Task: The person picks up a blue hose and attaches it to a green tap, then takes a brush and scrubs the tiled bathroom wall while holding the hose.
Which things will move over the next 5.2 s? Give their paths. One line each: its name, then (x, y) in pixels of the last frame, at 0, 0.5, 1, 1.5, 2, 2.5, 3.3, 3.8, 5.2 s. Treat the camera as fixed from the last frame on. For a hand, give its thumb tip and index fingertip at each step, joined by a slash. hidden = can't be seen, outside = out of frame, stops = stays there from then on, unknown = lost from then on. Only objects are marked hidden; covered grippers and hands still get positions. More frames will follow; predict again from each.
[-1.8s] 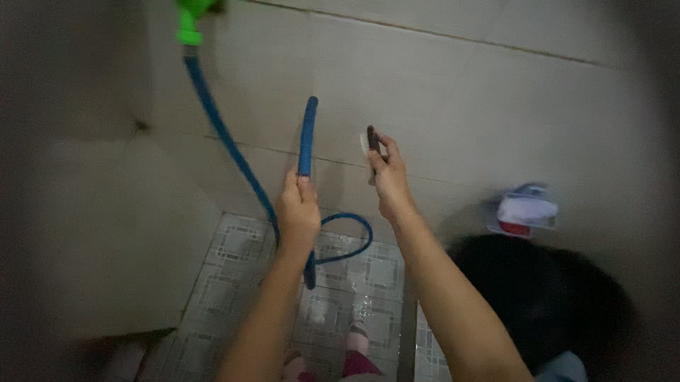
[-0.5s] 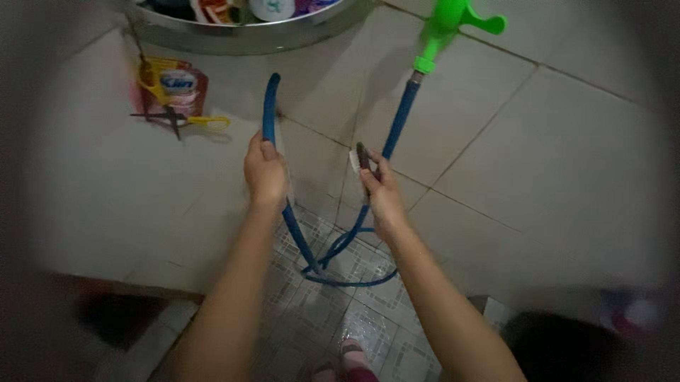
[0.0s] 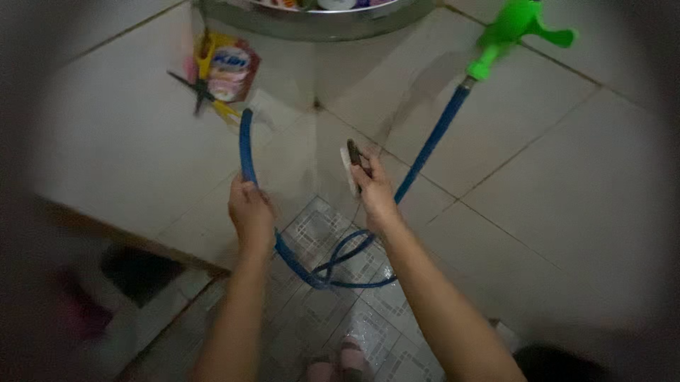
blue hose: (321, 282) (310, 328) (383, 355) (431, 334) (420, 321) (374, 304) (322, 313) (328, 348) (350, 337)
black scrub brush: (353, 163) (348, 152) (545, 75) (574, 71) (515, 72) (408, 179) (330, 279) (321, 317) (325, 300)
green tap handle: (555, 36) (555, 36) (580, 35) (582, 51) (583, 67) (584, 83) stops
left hand: (248, 184)/(252, 170) (213, 225)/(211, 209) (321, 191)/(324, 175) (392, 163)/(392, 144) (379, 148)/(382, 132) (361, 174)/(363, 166) (303, 277)/(312, 286) (301, 314)/(309, 319) (316, 311)/(307, 301)
right hand: (356, 166)/(357, 150) (347, 160)/(354, 142) (520, 83)/(600, 57) (537, 91)/(615, 38) (486, 94)/(532, 45) (400, 185)/(411, 157) (324, 286)/(330, 265) (316, 324)/(322, 307) (320, 309)/(329, 286)

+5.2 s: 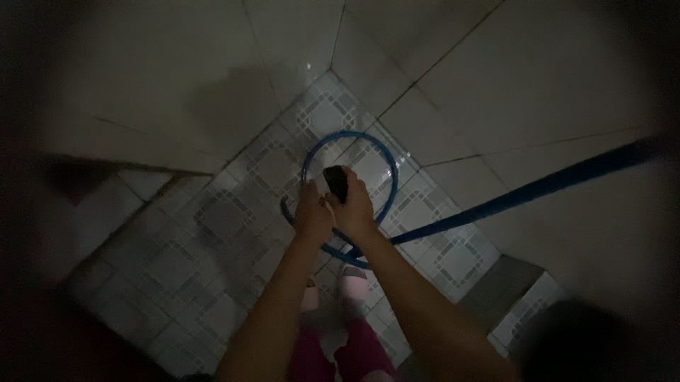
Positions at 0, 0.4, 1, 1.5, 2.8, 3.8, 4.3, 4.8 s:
black scrub brush: (336, 185) (333, 160) (551, 14) hidden hidden hidden hidden hidden
left hand: (320, 195)/(310, 180) (312, 176)/(307, 153) (531, 31)/outside unknown
right hand: (327, 195)/(344, 166) (318, 171)/(341, 134) (533, 24)/outside unknown

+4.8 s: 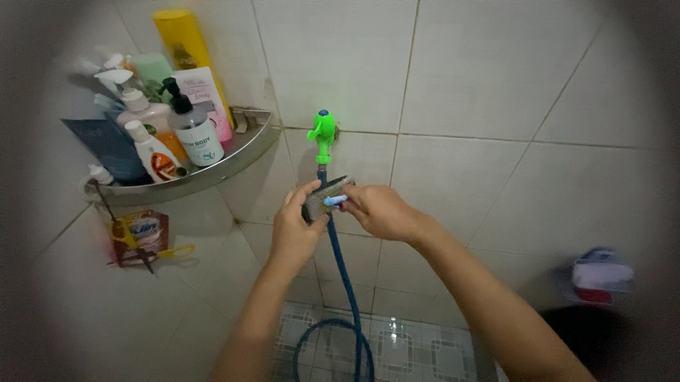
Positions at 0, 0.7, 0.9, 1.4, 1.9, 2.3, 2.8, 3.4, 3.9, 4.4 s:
black scrub brush: (327, 197) (313, 205) (279, 208) (240, 196) (231, 195) (233, 187) (276, 188) (333, 184) (433, 128) outside
purple soap sachet: (338, 201) (376, 199) (327, 177) (268, 100) (241, 103) stops
left hand: (325, 218)/(318, 184) (310, 225)/(300, 192) (283, 226)/(263, 196) (245, 213)/(218, 187) (235, 212)/(208, 189) (238, 205)/(212, 181) (280, 207)/(259, 181) (332, 203)/(318, 173) (424, 150)/(409, 131) (484, 62)/outside
right hand: (343, 205)/(343, 205) (344, 200)/(351, 200) (323, 187)/(329, 183) (265, 101)/(267, 81) (235, 106)/(238, 92) (260, 124)/(247, 102) (314, 189)/(284, 173) (373, 198)/(340, 175) (438, 142)/(434, 118) (533, 3)/outside

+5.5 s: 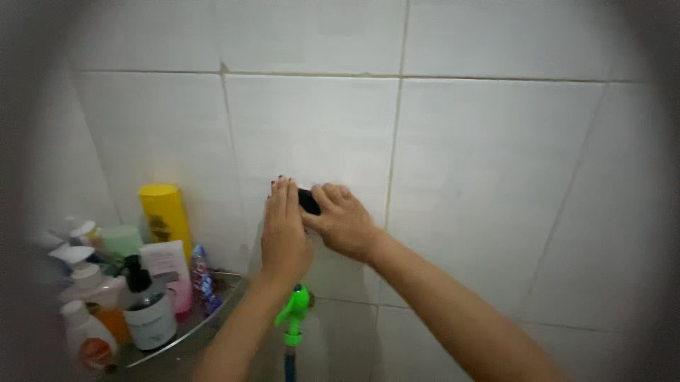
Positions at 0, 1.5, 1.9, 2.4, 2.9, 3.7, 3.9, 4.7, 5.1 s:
black scrub brush: (309, 202) (459, 85) (349, 173) (433, 160) (486, 106) (456, 173) (440, 185) (539, 122) (515, 197)
left hand: (297, 215)/(288, 175) (429, 115)/(440, 75) (324, 208)/(338, 166) (404, 185)/(414, 154) (450, 149)/(465, 111) (423, 205)/(440, 172) (413, 214)/(426, 186) (491, 161)/(510, 125) (479, 235)/(499, 197)
right hand: (313, 214)/(291, 201) (423, 117)/(441, 92) (356, 196)/(340, 180) (438, 187)/(422, 161) (483, 137)/(475, 110) (453, 193)/(440, 176) (438, 202)/(423, 192) (519, 126)/(539, 145) (501, 220)/(502, 202)

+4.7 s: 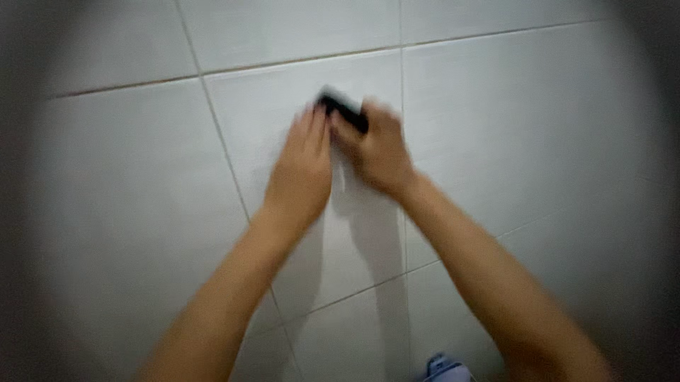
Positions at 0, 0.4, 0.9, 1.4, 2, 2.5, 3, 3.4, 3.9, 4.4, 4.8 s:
black scrub brush: (343, 111) (348, 180) (368, 108) (501, 28) (498, 18) (494, 5) outside (501, 72) (493, 93) (445, 131) (479, 26)
left hand: (319, 154)/(322, 118) (330, 223)/(334, 184) (365, 150)/(363, 126) (492, 75)/(502, 29) (466, 77)/(484, 25) (462, 66)/(478, 9) (468, 59)/outside (471, 132)/(491, 81) (471, 141)/(492, 91) (445, 180)/(457, 138) (461, 82)/(468, 39)
right hand: (330, 117)/(351, 131) (346, 204)/(340, 187) (344, 147)/(353, 133) (457, 74)/(498, 44) (466, 69)/(489, 25) (459, 58)/(489, 12) (467, 42)/outside (476, 102)/(493, 68) (466, 120)/(480, 92) (431, 150)/(438, 157) (452, 80)/(466, 40)

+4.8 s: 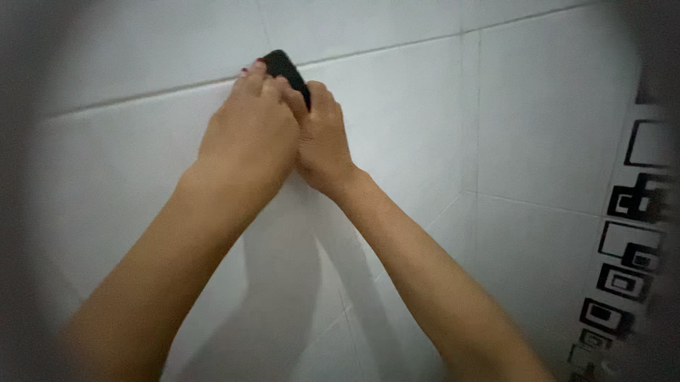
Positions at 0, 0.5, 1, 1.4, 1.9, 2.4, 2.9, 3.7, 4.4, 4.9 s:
black scrub brush: (286, 76) (243, 200) (235, 270) (216, 155) (249, 210) (256, 298) (213, 311) (234, 346) (203, 363) (151, 351)
left hand: (280, 129)/(277, 90) (239, 264)/(231, 222) (229, 321)/(226, 281) (204, 218)/(200, 173) (242, 264)/(238, 224) (252, 355)/(246, 311) (219, 371)/(206, 328) outside/(228, 360) outside/(198, 373) outside/(149, 365)
right hand: (281, 125)/(282, 88) (248, 226)/(237, 208) (241, 281)/(225, 270) (227, 186)/(212, 162) (255, 229)/(245, 215) (260, 313)/(245, 301) (221, 329)/(205, 322) (247, 363)/(224, 358) (223, 375)/(192, 376) (177, 365)/(143, 368)

